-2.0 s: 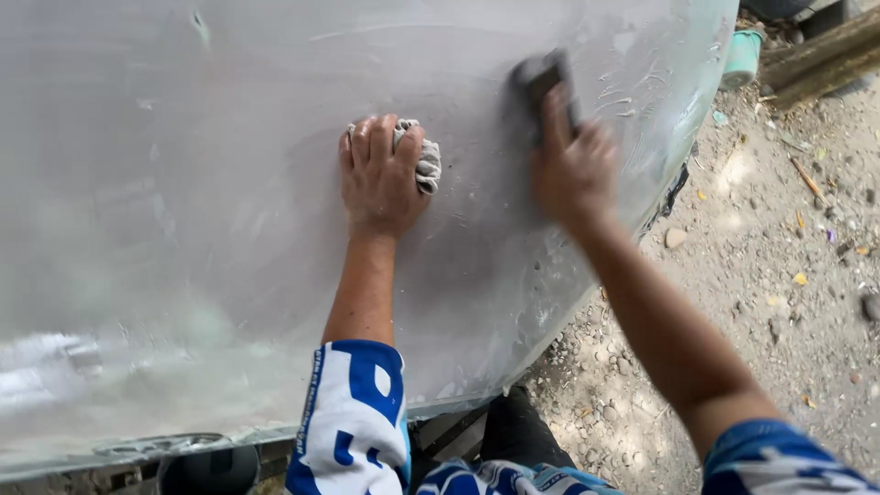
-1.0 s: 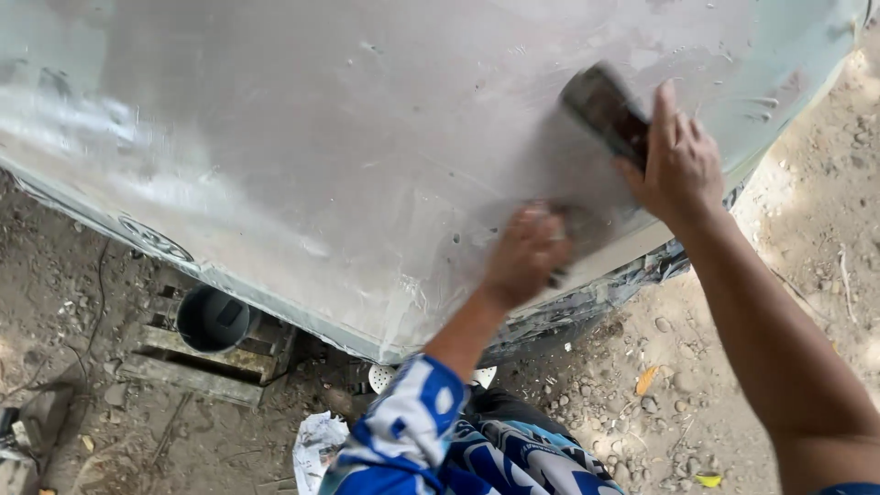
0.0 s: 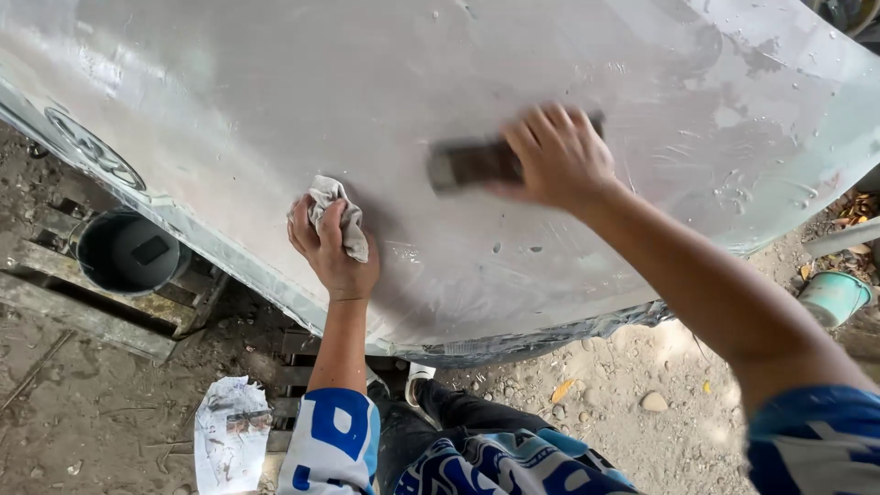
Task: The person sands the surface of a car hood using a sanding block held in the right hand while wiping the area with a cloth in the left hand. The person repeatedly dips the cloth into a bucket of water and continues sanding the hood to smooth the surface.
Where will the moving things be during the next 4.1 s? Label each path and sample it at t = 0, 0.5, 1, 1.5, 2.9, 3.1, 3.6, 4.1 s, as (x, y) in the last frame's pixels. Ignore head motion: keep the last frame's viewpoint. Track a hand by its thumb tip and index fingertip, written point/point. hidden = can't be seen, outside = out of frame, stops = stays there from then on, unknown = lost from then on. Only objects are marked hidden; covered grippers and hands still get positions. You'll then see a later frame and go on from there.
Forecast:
dark sanding block wrapped in sandpaper: (514, 153) (522, 165) (529, 181) (523, 140) (562, 62) (569, 151) (534, 131) (578, 72)
right hand: (492, 190)/(510, 134) (503, 205)/(521, 146) (517, 223)/(528, 166) (507, 188)/(526, 128) (544, 102)/(570, 43) (551, 184)/(578, 125) (513, 166)/(537, 108) (548, 108)/(592, 53)

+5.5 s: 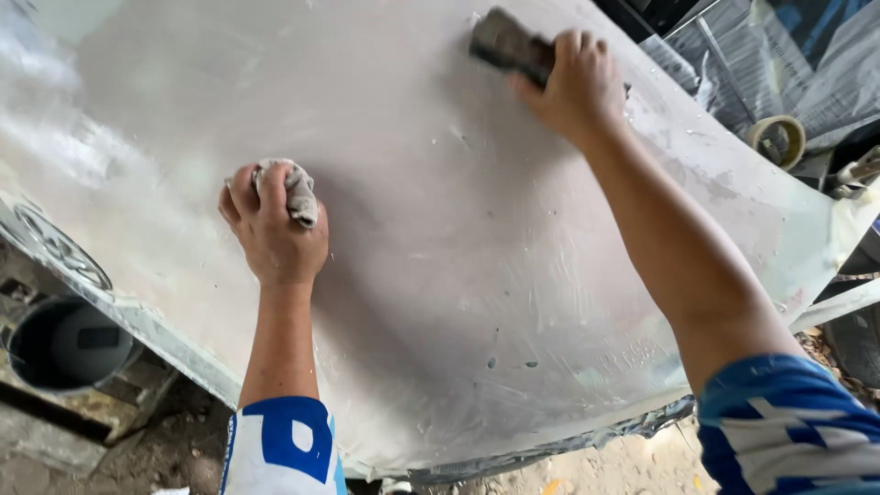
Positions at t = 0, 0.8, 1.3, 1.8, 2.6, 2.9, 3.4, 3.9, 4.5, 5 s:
dark sanding block wrapped in sandpaper: (545, 62) (572, 160) (566, 147) (570, 150) (584, 182) (591, 100) (589, 90) (584, 81) (544, 103) (527, 108)
crumpled off-white cloth: (286, 191) (289, 191) (289, 192) (287, 191) (286, 189) (287, 192) (287, 190) (288, 190) (287, 191) (272, 180)
left hand: (301, 194)/(287, 169) (305, 196)/(289, 168) (305, 197)/(289, 168) (303, 197)/(288, 168) (301, 195)/(292, 168) (300, 198)/(288, 169) (297, 197)/(287, 171) (299, 197)/(288, 171) (297, 196)/(286, 169) (287, 182)/(263, 154)
right hand: (514, 84)/(562, 59) (549, 185)/(587, 144) (538, 170)/(575, 128) (534, 171)/(578, 140) (550, 202)/(597, 165) (555, 111)/(605, 97) (557, 117)/(605, 103) (550, 107)/(599, 85) (521, 121)/(563, 83) (501, 131)/(541, 93)

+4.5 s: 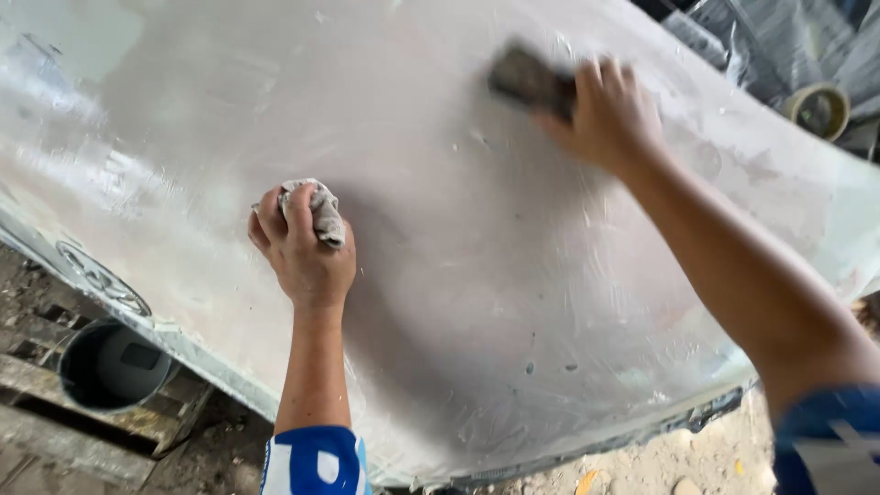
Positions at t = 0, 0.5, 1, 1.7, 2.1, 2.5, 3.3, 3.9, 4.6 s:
dark sanding block wrapped in sandpaper: (565, 95) (548, 102) (506, 62) (544, 156) (523, 97) (487, 11) (485, 37) outside (540, 136)
crumpled off-white cloth: (315, 210) (298, 200) (223, 146) stops
left hand: (325, 214)/(312, 189) (312, 200)/(288, 175) (234, 160)/(219, 136) (237, 148)/(219, 129) (234, 152)/(214, 127) (236, 148)/(212, 121) (241, 152)/(212, 123) (237, 155)/(213, 128) (233, 148)/(217, 125)
right hand: (543, 116)/(584, 73) (523, 128)/(562, 85) (485, 103)/(514, 47) (517, 174)/(551, 127) (495, 117)/(538, 77) (463, 34)/(506, 5) (462, 65)/(505, 32) (470, 20)/(524, 9) (507, 145)/(550, 107)

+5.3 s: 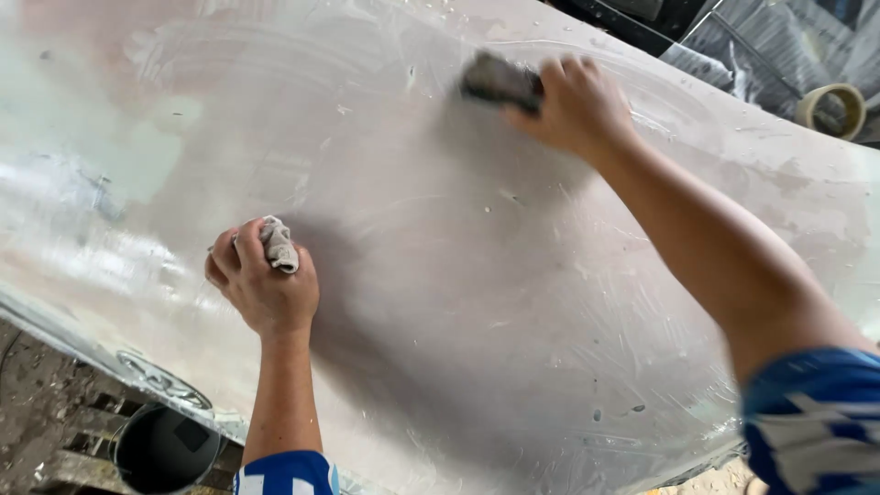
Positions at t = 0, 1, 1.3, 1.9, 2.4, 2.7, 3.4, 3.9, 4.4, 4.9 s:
dark sanding block wrapped in sandpaper: (536, 92) (552, 101) (600, 209) (666, 300) (816, 373) outside outside outside outside outside
crumpled off-white cloth: (271, 243) (272, 244) (267, 244) (271, 250) (500, 106) (827, 240) (332, 267) (795, 285) (819, 378) (401, 438)
left hand: (278, 242)/(261, 221) (280, 245)/(263, 225) (277, 247)/(264, 231) (285, 249)/(264, 232) (504, 101)/(503, 77) (828, 252)/(847, 226) (339, 285)/(327, 257) (799, 292)/(818, 269) (840, 399)/(844, 393) (395, 430)/(385, 416)
right hand: (507, 115)/(549, 79) (525, 124)/(568, 86) (572, 227)/(607, 183) (640, 335)/(653, 276) (782, 388)/(809, 358) outside outside outside outside outside

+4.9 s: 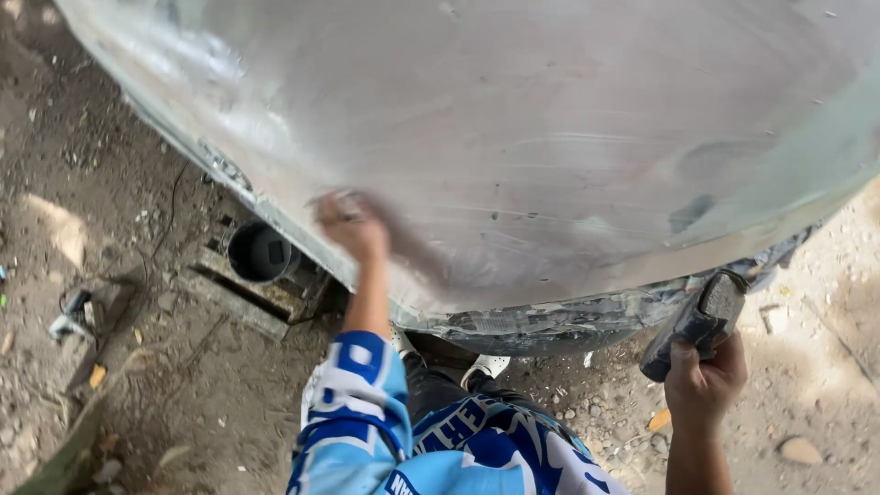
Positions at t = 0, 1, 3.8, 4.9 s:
dark sanding block wrapped in sandpaper: (694, 326) (596, 301) hidden (116, 284)
crumpled off-white cloth: (346, 208) (339, 228) outside (115, 314)
left hand: (337, 195)/(339, 193) (347, 220)/(340, 213) outside (109, 307)/(123, 310)
right hand: (685, 339)/(693, 324) (588, 324)/(602, 308) unknown

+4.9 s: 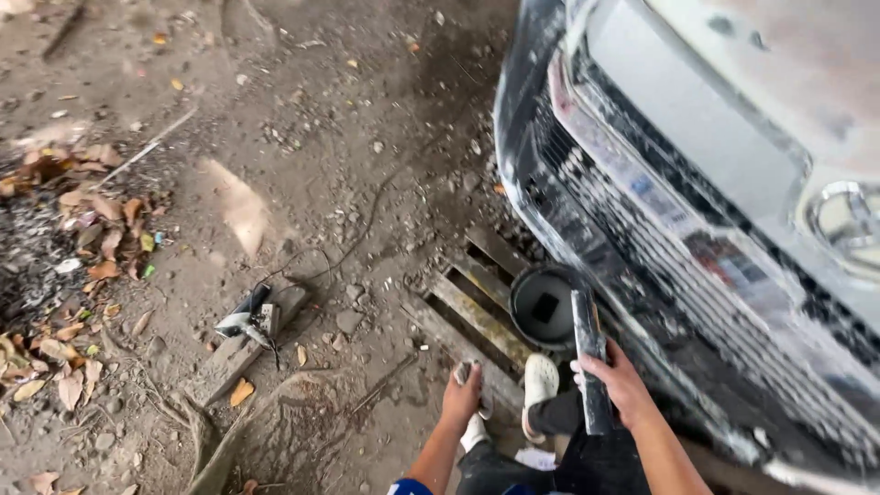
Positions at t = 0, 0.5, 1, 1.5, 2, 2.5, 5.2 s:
dark sanding block wrapped in sandpaper: (591, 362) (600, 380) (570, 327) (558, 331) (570, 315) (575, 331) hidden
crumpled off-white cloth: (465, 375) (517, 364) (546, 315) (546, 308) (545, 301) (549, 304) outside
left hand: (478, 368)/(474, 372) (531, 366)/(520, 357) (550, 323)/(535, 298) (541, 335)/(537, 334) (555, 310)/(539, 298) (557, 330)/(556, 302) unknown
right hand: (581, 358)/(585, 342) (593, 376)/(600, 363) (562, 318)/(568, 323) (543, 318)/(561, 306) (567, 305)/(562, 310) (574, 309)/(561, 329) outside

